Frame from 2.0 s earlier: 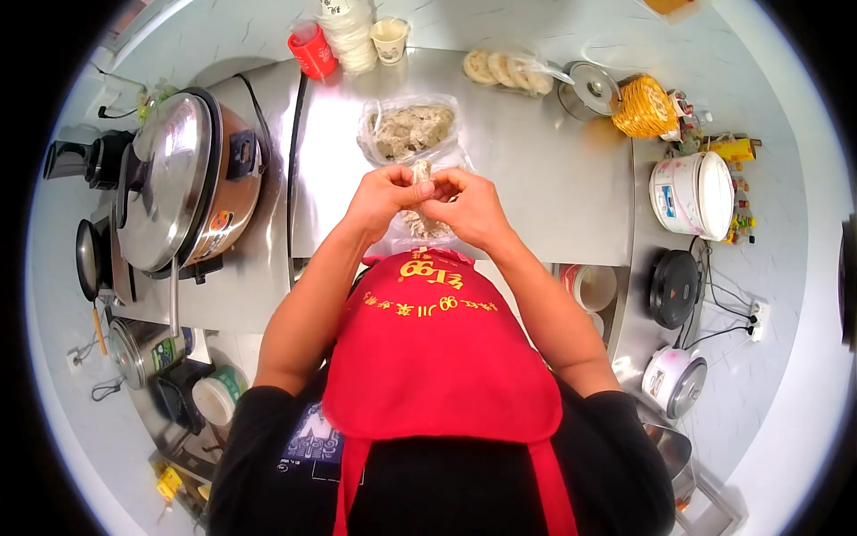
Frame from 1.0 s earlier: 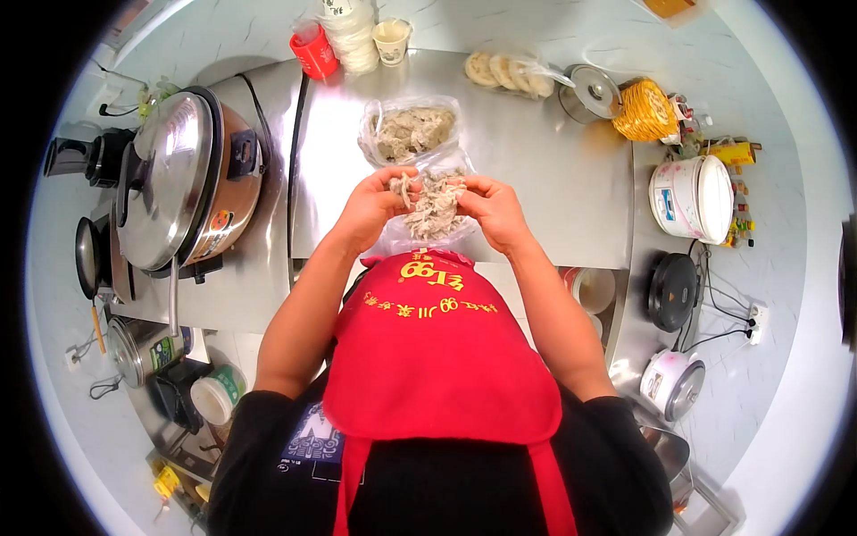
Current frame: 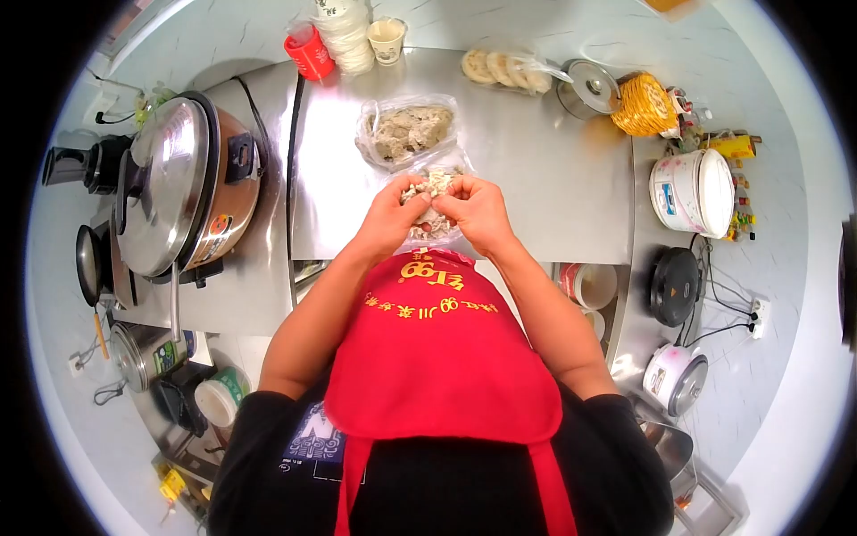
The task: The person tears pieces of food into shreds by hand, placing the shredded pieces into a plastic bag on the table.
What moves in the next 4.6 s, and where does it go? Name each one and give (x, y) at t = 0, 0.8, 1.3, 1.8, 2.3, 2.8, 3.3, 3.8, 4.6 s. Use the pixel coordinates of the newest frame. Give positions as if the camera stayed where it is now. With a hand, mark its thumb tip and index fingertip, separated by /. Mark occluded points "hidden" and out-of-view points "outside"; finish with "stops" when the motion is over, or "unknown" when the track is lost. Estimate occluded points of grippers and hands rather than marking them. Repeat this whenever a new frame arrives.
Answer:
left hand: (428, 195)/(431, 189) (425, 182)/(423, 171) (450, 196)/(447, 190) (436, 179)/(437, 179) (423, 192)/(423, 186) (430, 204)/(428, 204) (424, 185)/(421, 185) (431, 186)/(431, 181) (447, 195)/(444, 195)
right hand: (436, 200)/(444, 202) (458, 197)/(453, 191) (449, 193)/(452, 181) (447, 190)/(460, 172) (448, 192)/(452, 184) (436, 194)/(435, 193) (438, 195)/(439, 194) (441, 197)/(439, 190) (449, 196)/(453, 190)

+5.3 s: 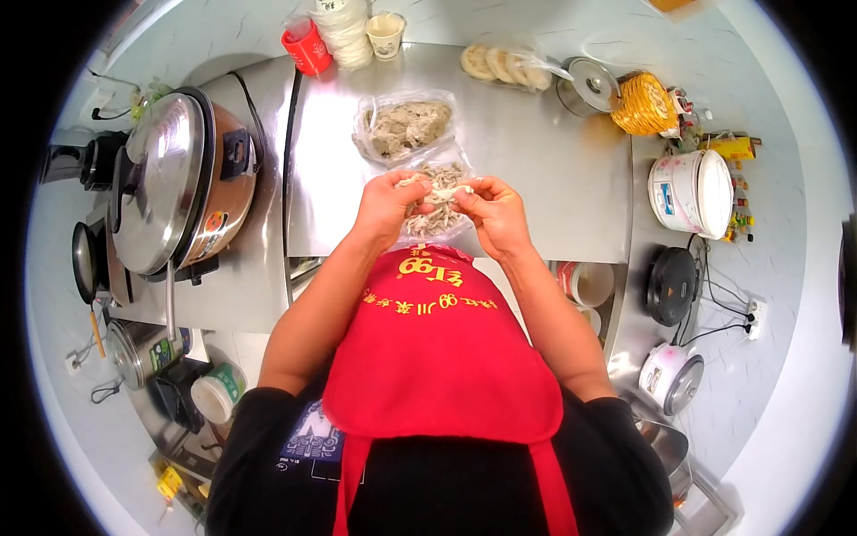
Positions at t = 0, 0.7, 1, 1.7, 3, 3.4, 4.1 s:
clear plastic bag of shredded meat: (433, 216) (433, 216) (433, 216) (433, 216) (433, 216) (426, 199) (433, 194)
small piece of pale cooked meat: (441, 193) (442, 193) (440, 194) (409, 193) (403, 195) hidden hidden
left hand: (429, 183)/(425, 181) (445, 200)/(442, 200) (429, 194)/(425, 193) (416, 200)/(418, 185) (401, 195)/(408, 185) (391, 203)/(367, 198) (379, 194)/(367, 197)
right hand: (463, 192)/(466, 185) (450, 190)/(451, 185) (464, 191)/(461, 185) (453, 186)/(449, 178) (457, 191)/(457, 186) (469, 180)/(485, 173) (494, 189)/(503, 175)

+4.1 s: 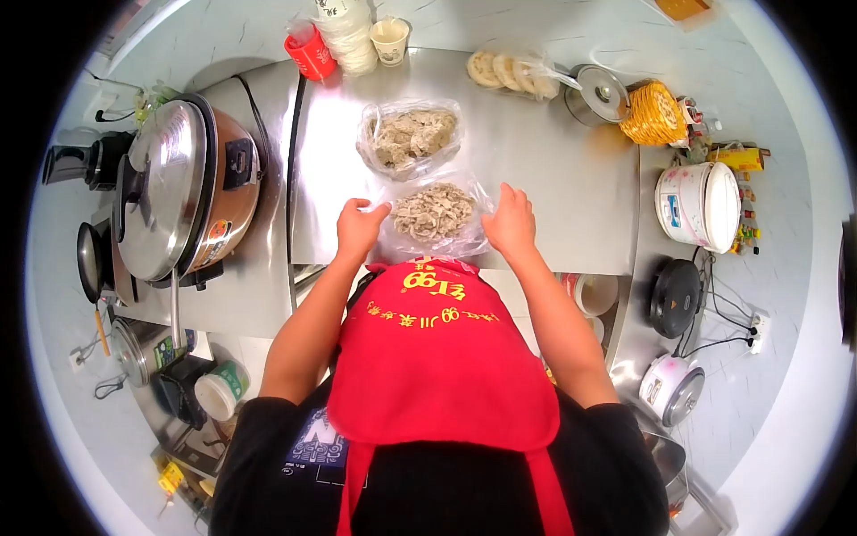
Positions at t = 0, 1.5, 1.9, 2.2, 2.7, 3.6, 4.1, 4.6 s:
clear plastic bag of shredded meat: (434, 214) (438, 236) (438, 236) (438, 236) (438, 236) (438, 236) (433, 208) (423, 204)
thin strip of pale cooked meat: hidden (435, 207) (440, 208) (437, 210) (439, 216) (469, 212) hidden hidden
left hand: (381, 207)/(370, 208) (432, 213)/(434, 217) (428, 205)/(428, 208) (427, 209)/(427, 207) (437, 217)/(434, 218) (424, 201)/(426, 202) (394, 206)/(373, 183) (377, 184)/(377, 167)
right hand: (497, 204)/(507, 189) (436, 216)/(443, 214) (450, 212)/(456, 209) (457, 220)/(462, 209) (438, 215)/(441, 213) (465, 216)/(468, 211) (450, 219)/(454, 200) (441, 222)/(435, 213)

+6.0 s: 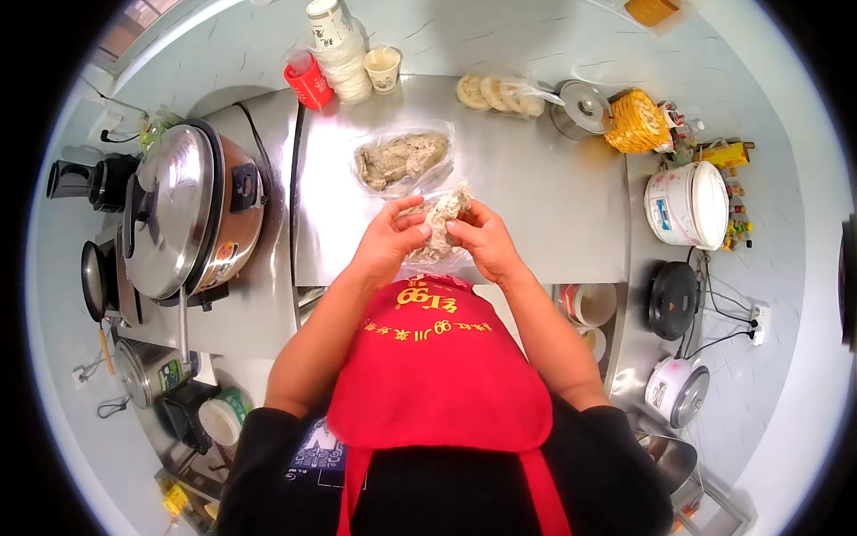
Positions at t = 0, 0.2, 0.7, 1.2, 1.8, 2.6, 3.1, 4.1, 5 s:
large chunk of pale cooked meat: (446, 214) (450, 219) (465, 227) (455, 225) (452, 223) (443, 220) (457, 222) (440, 214) (438, 217)
left hand: (422, 222)/(422, 206) (434, 232)/(437, 220) (420, 227)/(422, 210) (433, 234)/(431, 225) (424, 230)/(426, 233) (427, 235)/(426, 235) (414, 237)/(412, 235) (425, 221)/(435, 214) (427, 220)/(431, 213)
right hand: (450, 222)/(444, 208) (453, 227)/(449, 210) (467, 239)/(463, 211) (440, 241)/(442, 233) (443, 233)/(445, 229) (434, 236)/(436, 230) (450, 234)/(453, 223) (444, 224)/(442, 213) (446, 225)/(443, 216)

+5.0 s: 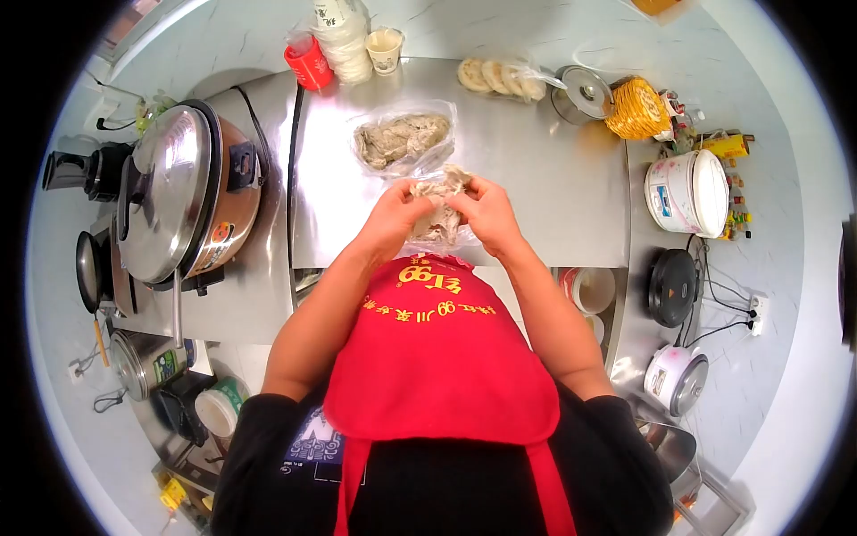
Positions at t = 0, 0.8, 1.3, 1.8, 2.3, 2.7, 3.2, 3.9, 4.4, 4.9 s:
large chunk of pale cooked meat: (442, 192) (393, 193) (430, 192) (409, 182) (429, 201) (425, 197) (434, 192) (427, 196) (431, 196) (425, 203)
left hand: (431, 193)/(435, 187) (403, 199)/(405, 188) (432, 198)/(433, 192) (418, 184)/(414, 178) (442, 212)/(438, 213) (439, 199)/(437, 197) (434, 196)/(438, 183) (430, 200)/(432, 195) (440, 202)/(437, 199) (436, 207)/(435, 209)
right hand: (450, 199)/(447, 190) (429, 152)/(431, 146) (436, 202)/(437, 199) (457, 196)/(461, 197) (446, 207)/(445, 200) (453, 203)/(455, 201) (439, 201)/(443, 199) (451, 197)/(453, 199) (450, 198)/(447, 190) (444, 203)/(450, 204)

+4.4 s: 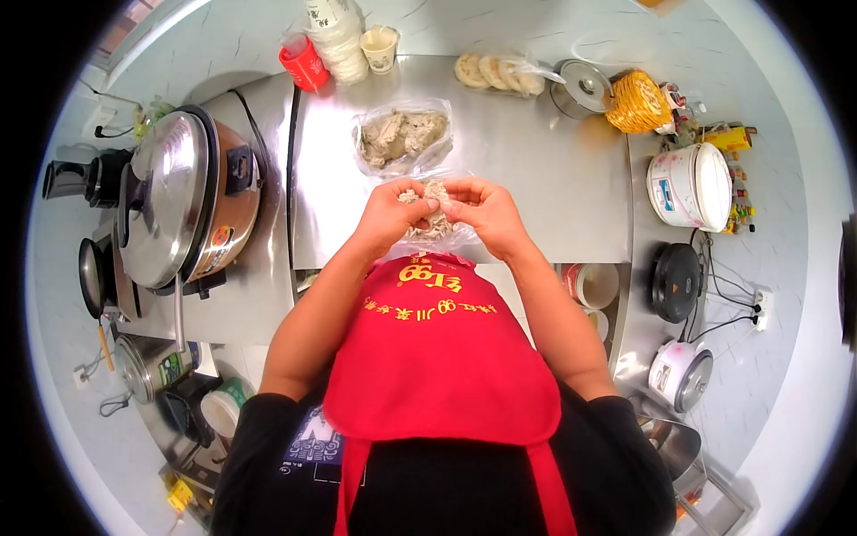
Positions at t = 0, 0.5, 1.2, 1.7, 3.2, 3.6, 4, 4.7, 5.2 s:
large chunk of pale cooked meat: (427, 196) (421, 202) (418, 200) (419, 195) (402, 197) (421, 202) (430, 198) (412, 197) (426, 196)
left hand: (436, 201)/(433, 199) (433, 206)/(432, 208) (434, 205)/(432, 200) (438, 193)/(440, 199) (422, 205)/(415, 204) (421, 207)/(425, 192) (428, 206)/(427, 207) (417, 194)/(414, 195) (423, 192)/(424, 192)
right hand: (447, 197)/(443, 189) (441, 202)/(447, 203) (450, 208)/(451, 199) (450, 202)/(452, 201) (451, 206)/(451, 198) (436, 206)/(439, 193) (432, 206)/(434, 207) (452, 202)/(456, 200) (435, 205)/(434, 196)

